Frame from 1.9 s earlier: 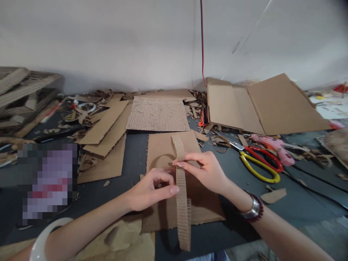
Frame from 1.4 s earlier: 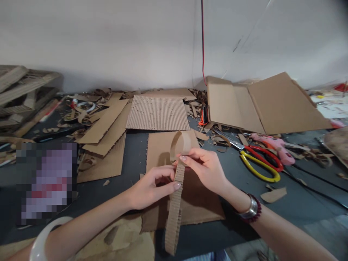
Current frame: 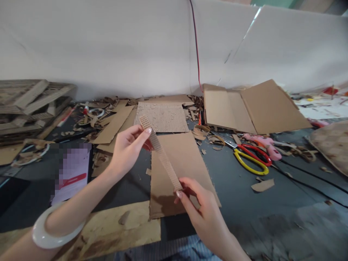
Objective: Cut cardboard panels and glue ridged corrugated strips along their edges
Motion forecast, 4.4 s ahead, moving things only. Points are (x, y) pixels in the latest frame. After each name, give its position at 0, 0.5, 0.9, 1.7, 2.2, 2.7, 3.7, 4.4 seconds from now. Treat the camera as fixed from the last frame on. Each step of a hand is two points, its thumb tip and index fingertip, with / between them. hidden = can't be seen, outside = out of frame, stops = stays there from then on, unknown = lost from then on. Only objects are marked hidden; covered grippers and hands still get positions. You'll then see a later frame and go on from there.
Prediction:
ridged corrugated cardboard strip: (162, 154) (157, 171) (156, 173) (149, 121) (155, 134) (150, 140) (140, 150) (130, 152)
flat rectangular cardboard panel: (180, 171) (180, 171) (180, 171) (166, 195) (178, 190) (175, 191) (178, 175) (178, 180)
left hand: (152, 131)/(152, 140) (150, 141)/(147, 146) (153, 141)/(154, 142) (151, 126)/(152, 119) (162, 139)/(164, 132) (161, 177)/(156, 163) (175, 166)/(187, 164) (170, 167)/(174, 168)
right hand: (181, 192)/(174, 189) (163, 207)/(161, 195) (159, 206)/(162, 185) (187, 253)/(180, 220) (184, 237)/(193, 197) (206, 197)/(220, 171) (203, 185)/(200, 161) (204, 160)/(198, 148)

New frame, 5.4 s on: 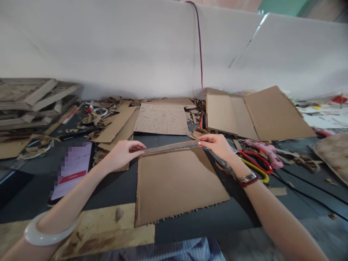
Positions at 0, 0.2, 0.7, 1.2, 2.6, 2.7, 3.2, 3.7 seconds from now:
ridged corrugated cardboard strip: (171, 147) (171, 147) (171, 148) (170, 148) (171, 149) (171, 149) (170, 149) (152, 138)
pink hot glue gun: (266, 150) (266, 150) (266, 150) (266, 150) (266, 150) (266, 150) (266, 150) (258, 146)
left hand: (146, 152)/(147, 151) (145, 152)/(146, 151) (143, 153)/(142, 152) (142, 151)/(141, 152) (142, 152)/(141, 151) (142, 152)/(141, 151) (142, 152)/(141, 153) (136, 145)/(136, 145)
right hand: (198, 143)/(196, 141) (199, 144)/(198, 142) (202, 143)/(198, 142) (202, 143)/(198, 143) (203, 143)/(200, 145) (203, 144)/(200, 146) (203, 145)/(200, 147) (259, 148)/(259, 148)

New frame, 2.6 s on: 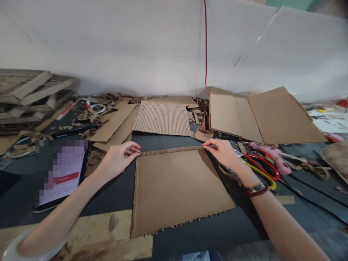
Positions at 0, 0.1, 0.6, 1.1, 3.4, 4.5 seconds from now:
ridged corrugated cardboard strip: (171, 150) (171, 150) (171, 150) (152, 138) (150, 130) (150, 130)
flat rectangular cardboard panel: (177, 186) (177, 186) (177, 186) (177, 186) (193, 193) (193, 190)
pink hot glue gun: (273, 154) (273, 154) (273, 154) (266, 150) (172, 166) hidden
left hand: (140, 153)/(139, 152) (140, 153)/(139, 152) (141, 154)/(139, 154) (134, 146)/(134, 146) (184, 242)/(173, 198) (185, 242)/(174, 197)
right hand: (206, 145)/(203, 148) (206, 146)/(203, 148) (206, 147)/(202, 149) (267, 153)/(266, 153) (177, 172)/(174, 175) unknown

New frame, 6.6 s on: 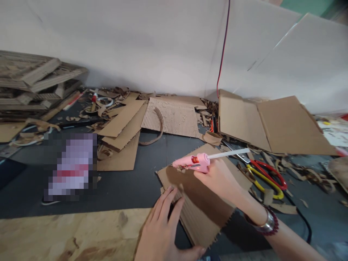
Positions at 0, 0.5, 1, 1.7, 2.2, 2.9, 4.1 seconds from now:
pink hot glue gun: (194, 162) (197, 161) (198, 161) (204, 159) (209, 157) (216, 153) (223, 150)
left hand: (191, 244)/(183, 198) (193, 244)/(183, 200) (192, 244)/(183, 199) (192, 242)/(183, 199) (192, 243)/(183, 200) (192, 241)/(183, 199) (189, 236)/(182, 197)
right hand: (201, 169)/(196, 174) (201, 167)/(189, 165) (203, 167)/(193, 166) (207, 166)/(193, 161) (212, 164)/(206, 162) (217, 161)/(213, 163) (222, 158)/(227, 166)

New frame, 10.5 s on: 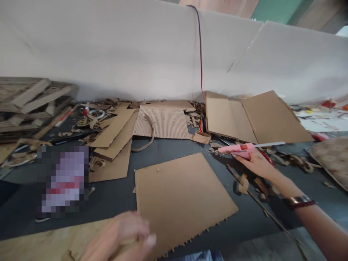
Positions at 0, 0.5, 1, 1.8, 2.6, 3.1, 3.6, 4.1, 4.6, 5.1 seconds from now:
ridged corrugated cardboard strip: (152, 134) (152, 134) (152, 134) (160, 151) (169, 156) (174, 130) (165, 154) (166, 153) (162, 161) (162, 161)
right hand: (234, 156)/(238, 156) (246, 163)/(250, 153) (231, 204)/(224, 187) (174, 157)/(170, 156) (189, 146)/(184, 146) (197, 140)/(192, 138) (189, 149)/(181, 149) (189, 147)/(183, 148) (186, 152)/(180, 153) (185, 153)/(180, 154)

